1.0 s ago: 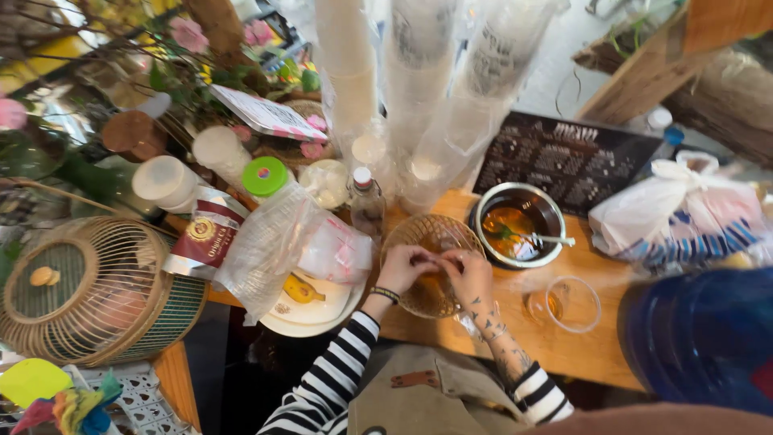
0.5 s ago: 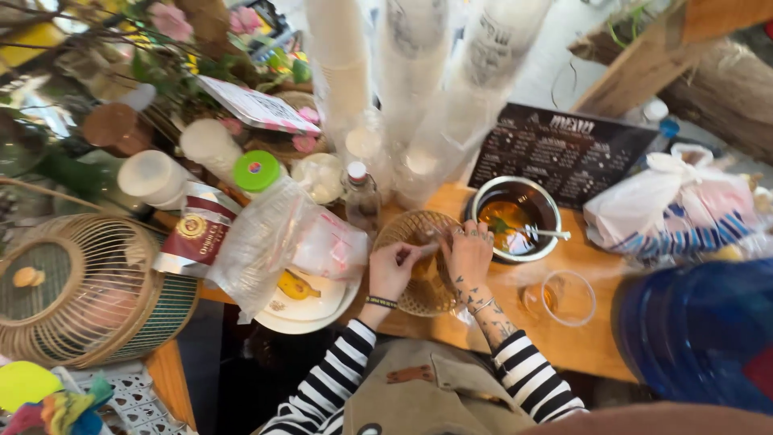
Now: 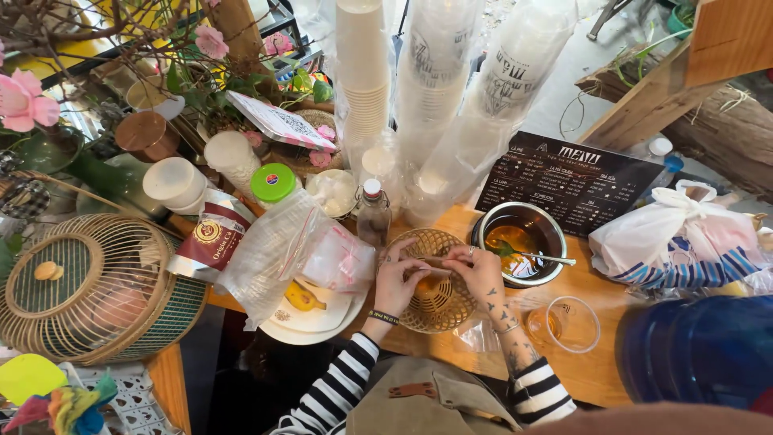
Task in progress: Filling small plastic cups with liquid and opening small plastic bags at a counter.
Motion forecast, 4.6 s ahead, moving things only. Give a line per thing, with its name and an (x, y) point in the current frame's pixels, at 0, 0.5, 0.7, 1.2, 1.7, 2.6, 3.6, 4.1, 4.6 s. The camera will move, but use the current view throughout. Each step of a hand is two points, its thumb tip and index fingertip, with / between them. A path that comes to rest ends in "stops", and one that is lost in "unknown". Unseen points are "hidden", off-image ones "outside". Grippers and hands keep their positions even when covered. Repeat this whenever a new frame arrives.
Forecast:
small zip bags of amber sauce: (431, 275) (424, 267) (423, 267) (424, 274) (455, 258) (579, 95) (594, 23) (587, 9) (591, 16)
left hand: (427, 266)/(430, 264) (423, 262)/(425, 259) (420, 261)/(415, 240) (422, 266)/(423, 261) (460, 251)/(457, 248) (450, 271)/(457, 255) (411, 277)/(414, 267) stops
right hand: (442, 260)/(445, 257) (475, 253)/(475, 247) (471, 260)/(469, 255) (462, 256)/(457, 249) (475, 263)/(477, 258) (602, 79)/(601, 86) (608, 6)/(617, 7) outside outside/(627, 9)

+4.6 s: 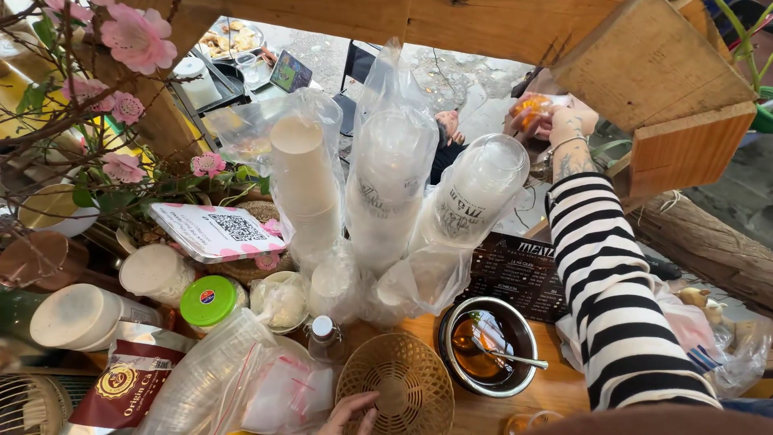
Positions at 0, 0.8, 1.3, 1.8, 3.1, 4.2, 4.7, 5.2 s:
left hand: (374, 410)/(376, 393) (385, 428)/(392, 417) outside outside outside outside outside outside
right hand: (564, 99)/(562, 110) outside/(508, 429) outside outside outside outside outside outside

